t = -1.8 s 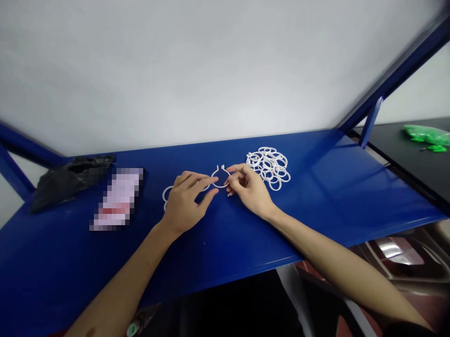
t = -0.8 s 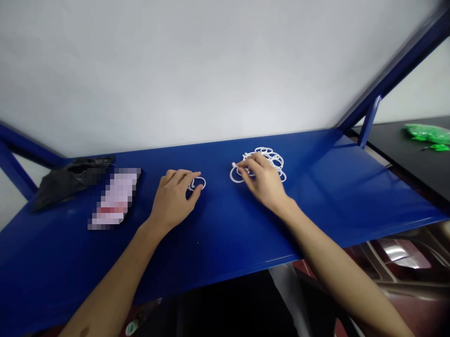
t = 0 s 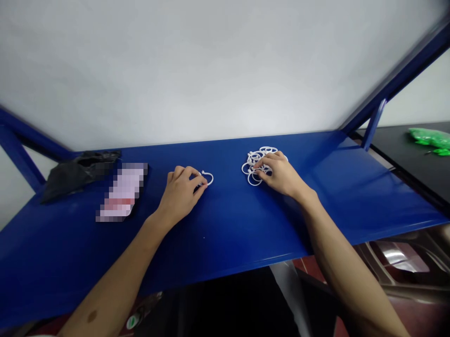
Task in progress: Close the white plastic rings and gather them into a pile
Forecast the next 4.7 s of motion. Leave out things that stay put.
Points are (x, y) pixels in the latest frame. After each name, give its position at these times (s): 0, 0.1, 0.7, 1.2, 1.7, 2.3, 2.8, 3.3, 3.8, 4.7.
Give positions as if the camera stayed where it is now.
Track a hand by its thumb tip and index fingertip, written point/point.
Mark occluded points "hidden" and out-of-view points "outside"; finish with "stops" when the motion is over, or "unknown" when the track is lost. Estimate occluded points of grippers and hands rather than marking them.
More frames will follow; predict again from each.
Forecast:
white plastic ring: (206, 179) (208, 177) (225, 186) (222, 191) (222, 200) (254, 188) (265, 181) (252, 180) stops
white plastic ring: (195, 178) (195, 178) (195, 178) (195, 178) (195, 178) (195, 178) (195, 178) (195, 178) (216, 181) (233, 195)
left hand: (205, 184)/(206, 185) (206, 183)/(207, 184) (220, 187)/(222, 184) (220, 187)/(224, 187) (219, 194)/(223, 201) (252, 180)/(253, 181) (264, 172)/(265, 167) (200, 167)/(203, 163) (214, 183)/(212, 187) (228, 190)/(231, 185)
right hand: (257, 171)/(254, 169) (257, 168)/(254, 167) (228, 182)/(229, 180) (225, 189)/(225, 194) (227, 201)/(224, 205) (295, 148)/(290, 150) (288, 152)/(284, 152) (283, 154)/(279, 156) (255, 174)/(252, 169) (240, 199)/(231, 199)

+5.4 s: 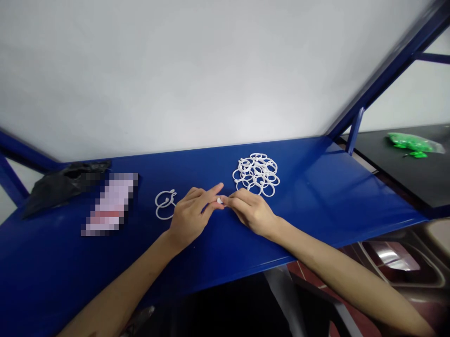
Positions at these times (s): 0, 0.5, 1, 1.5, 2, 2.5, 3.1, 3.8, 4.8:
white plastic ring: (221, 200) (281, 164) (280, 173) (280, 176) (277, 177) (277, 177) (277, 177) hidden hidden
white plastic ring: (164, 198) (164, 198) (168, 196) (166, 190) (198, 203) (217, 204) (221, 192) (194, 199) (198, 198)
white plastic ring: (165, 212) (165, 212) (165, 212) (165, 212) (205, 196) (214, 211) (216, 198) hidden hidden
left hand: (220, 201)/(226, 185) (174, 192)/(181, 190) (168, 192)/(179, 187) (170, 182)/(173, 179) (203, 190)/(200, 184) (219, 203)/(214, 192) (216, 204)/(216, 191) (196, 191)/(197, 190) (204, 198)/(207, 195)
right hand: (231, 205)/(219, 206) (281, 160)/(278, 157) (283, 167)/(281, 169) (284, 162)/(283, 160) (219, 211)/(217, 197) (224, 200)/(225, 198) (228, 193)/(230, 191) (275, 172)/(276, 173) (271, 176)/(268, 176)

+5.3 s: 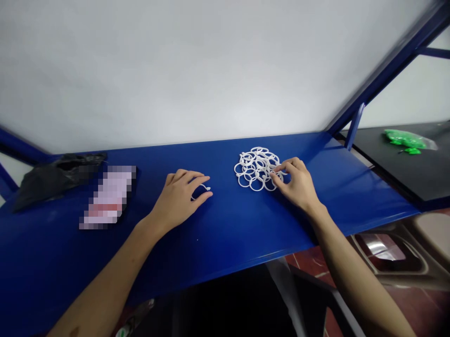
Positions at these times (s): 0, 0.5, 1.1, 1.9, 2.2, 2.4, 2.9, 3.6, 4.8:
white plastic ring: (201, 191) (217, 192) (231, 199) (285, 175) (284, 175) (281, 178) stops
white plastic ring: hidden hidden (204, 195) (200, 191) (203, 190) (210, 192) (218, 193) (223, 201) (281, 169)
left hand: (210, 191)/(211, 182) (216, 187)/(213, 181) (221, 199)/(223, 188) (203, 190)/(206, 187) (206, 189)/(207, 188) (211, 187)/(213, 186) (217, 186)/(221, 178) (222, 197)/(229, 186) (201, 179)/(203, 176)
right hand: (272, 174)/(274, 172) (220, 192)/(216, 187) (236, 195)/(227, 198) (282, 172)/(280, 171) (281, 174)/(277, 171) (242, 196)/(235, 187) (224, 193)/(223, 189) (228, 202)/(221, 202) (280, 149)/(275, 150)

